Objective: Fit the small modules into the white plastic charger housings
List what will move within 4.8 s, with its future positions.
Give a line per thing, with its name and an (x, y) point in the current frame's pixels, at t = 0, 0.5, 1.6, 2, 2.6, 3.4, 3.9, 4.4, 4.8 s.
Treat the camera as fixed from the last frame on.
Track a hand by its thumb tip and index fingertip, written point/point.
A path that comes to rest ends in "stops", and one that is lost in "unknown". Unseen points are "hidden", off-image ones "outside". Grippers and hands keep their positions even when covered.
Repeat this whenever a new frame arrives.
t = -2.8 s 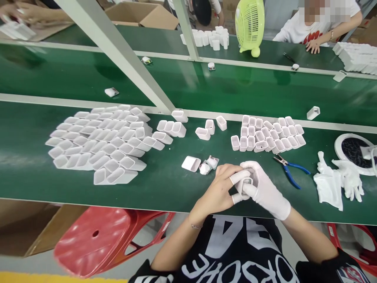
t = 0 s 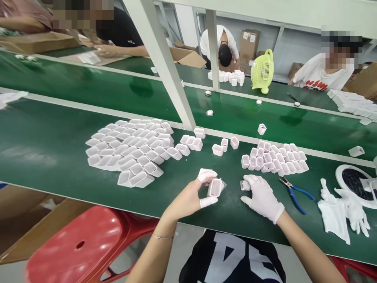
white plastic charger housing: (216, 187) (226, 195) (235, 203) (241, 206) (245, 205) (246, 207) (249, 204) (234, 162) (223, 138)
small charger circuit module: (245, 186) (249, 188) (245, 206) (247, 204) (249, 205) (249, 207) hidden hidden hidden
small charger circuit module: (210, 113) (210, 113) (210, 113) (210, 113) (210, 113) (210, 113) (210, 113) (270, 122) (268, 125)
left hand: (215, 197)/(216, 177) (228, 205)/(229, 185) (240, 210)/(244, 192) (247, 220)/(247, 194) (248, 222)/(250, 196) (247, 223)/(252, 195) (251, 216)/(261, 196) (231, 161)/(235, 153) (219, 125)/(227, 132)
right hand: (246, 196)/(243, 177) (253, 192)/(250, 179) (247, 212)/(244, 204) (245, 211)/(241, 183) (237, 214)/(238, 184) (248, 212)/(245, 183) (244, 207)/(239, 185) (266, 131)/(264, 130) (266, 128)/(269, 127)

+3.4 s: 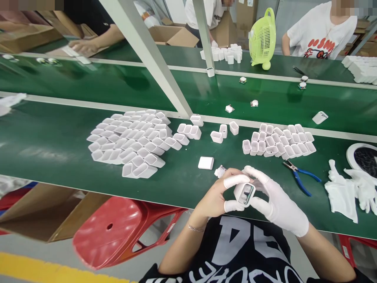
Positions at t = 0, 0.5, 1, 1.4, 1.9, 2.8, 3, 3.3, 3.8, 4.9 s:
white plastic charger housing: (244, 193) (248, 190) (226, 148) (216, 121) (226, 101) (240, 107) stops
white plastic charger housing: (233, 127) (233, 127) (233, 127) (233, 127) (233, 127) (234, 127) (236, 124) (238, 169) (246, 181) (250, 181)
small charger circuit module: (229, 108) (229, 108) (229, 108) (229, 108) (229, 108) (256, 155) (262, 164) (263, 164) (264, 158) (265, 161)
small charger circuit module: (254, 103) (254, 103) (272, 100) (270, 106) hidden hidden (257, 168) stops
left hand: (246, 209)/(251, 181) (252, 201)/(261, 182) (225, 146)/(231, 138) (211, 107)/(222, 115) (232, 96)/(230, 94) (235, 131)/(234, 126) (237, 131)/(234, 120) (240, 177)/(241, 160) (251, 191)/(255, 171) (253, 189)/(258, 172)
right hand: (247, 198)/(245, 168) (244, 193)/(239, 171) (268, 112)/(266, 111) (269, 110)/(272, 108) (266, 109)/(269, 107) (258, 175)/(250, 170) (258, 182)/(261, 159) (259, 176)/(261, 167) (263, 192)/(259, 179) (264, 192)/(258, 184)

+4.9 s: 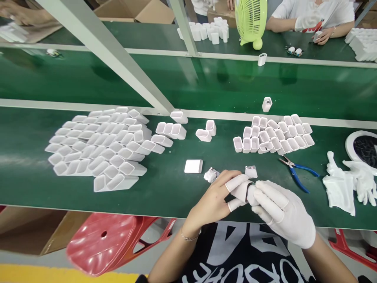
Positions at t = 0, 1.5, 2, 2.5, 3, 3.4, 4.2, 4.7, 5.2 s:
white plastic charger housing: (241, 191) (253, 192) (253, 140) (251, 90) (262, 96) outside stops
white plastic charger housing: (238, 144) (238, 144) (238, 144) (238, 144) (238, 144) (237, 144) (241, 184) (241, 184) (249, 190)
small charger circuit module: (251, 171) hidden (250, 173) (250, 172) (250, 172) (253, 172) (256, 188) (253, 188) (256, 188)
left hand: (246, 198)/(250, 179) (253, 198)/(261, 181) (236, 114)/(250, 129) (241, 95)/(240, 89) (243, 113)/(245, 98) (238, 153)/(236, 138) (243, 190)/(254, 173) (243, 190)/(254, 176) (250, 200)/(259, 180)
right hand: (258, 203)/(250, 195) (245, 189)/(242, 170) (253, 181)/(245, 177) (254, 179)/(251, 162) (247, 180)/(253, 163) (255, 177)/(253, 165) (263, 196)/(255, 185) (259, 197)/(253, 188) (253, 200)/(247, 166)

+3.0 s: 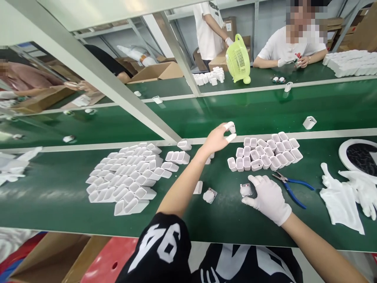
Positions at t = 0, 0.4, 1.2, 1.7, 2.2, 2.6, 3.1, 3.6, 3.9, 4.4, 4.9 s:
white plastic charger housing: (232, 128) (305, 118) stops
white plastic charger housing: (232, 164) (232, 164) (226, 202) (226, 202) (231, 208) (230, 207) (233, 210) (233, 215) (239, 218) (209, 159) (223, 136)
small charger circuit module: (246, 190) (248, 190) (239, 204) (239, 204) (241, 204) (239, 205) (243, 208) (241, 213) hidden hidden hidden
left hand: (233, 136)/(234, 124) (233, 172)/(230, 158) (231, 207)/(237, 189) (232, 207)/(238, 193) (237, 216)/(241, 196) (237, 215)/(240, 193) (239, 222)/(247, 200) (239, 224)/(244, 201) (244, 224)/(253, 208) (210, 144)/(218, 148) (222, 129)/(225, 131)
right hand: (243, 198)/(248, 180) (250, 195)/(248, 182) (245, 211)/(237, 201) (244, 212)/(239, 204) (235, 215)/(235, 184) (237, 204)/(234, 185) (238, 216)/(228, 193) (238, 213)/(236, 182) (237, 213)/(236, 193) (244, 192)/(237, 184) (241, 198)/(235, 193)

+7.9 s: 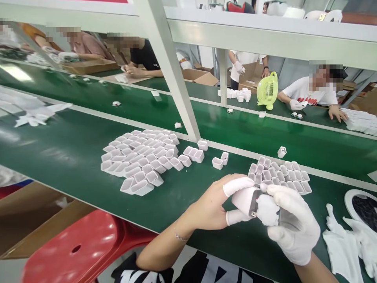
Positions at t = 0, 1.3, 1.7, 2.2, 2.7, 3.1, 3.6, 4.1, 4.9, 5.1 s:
white plastic charger housing: (246, 201) (252, 190) (255, 187) (258, 190) (245, 173) (238, 157) (245, 155) (248, 140) (259, 147) (262, 148)
small charger circuit module: (265, 209) (262, 189) (266, 185) (264, 186) (247, 173) hidden hidden hidden hidden hidden
small charger circuit module: (178, 125) (178, 125) (178, 125) (178, 125) (178, 125) (178, 125) (178, 125) (178, 125) (253, 137) (256, 140)
left hand: (252, 218)/(256, 185) (258, 205)/(263, 177) (260, 201)/(265, 177) (261, 198)/(266, 180) (251, 183)/(249, 166) (240, 144)/(246, 154) (245, 141)/(248, 155) (253, 144)/(253, 139) (245, 143)/(244, 141) (243, 147)/(247, 143)
right hand: (268, 232)/(277, 198) (261, 194)/(255, 166) (254, 187)/(248, 173) (255, 190)/(257, 181) (254, 182)/(246, 164) (229, 199)/(226, 185) (229, 198)/(223, 188) (229, 200)/(222, 190) (234, 198)/(232, 203) (267, 153)/(267, 144)

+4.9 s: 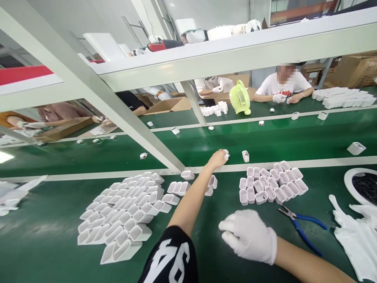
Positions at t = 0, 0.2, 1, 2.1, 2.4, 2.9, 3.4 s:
white plastic charger housing: (246, 156) (248, 155) (246, 164) (237, 183) (238, 186) (235, 189) (238, 188)
small charger circuit module: (226, 155) (221, 163) (209, 225) hidden hidden hidden hidden
left hand: (231, 156)/(229, 153) (225, 165)/(228, 158) (213, 228)/(218, 218) (219, 201)/(225, 204) (209, 205)/(212, 218) (209, 205)/(215, 209) (209, 210)/(205, 213)
right hand: (224, 229)/(224, 235) (249, 163)/(248, 153) (251, 170)/(237, 154) (237, 186)/(223, 176) (236, 188)/(224, 180) (233, 192)/(219, 182) (231, 190)/(223, 180)

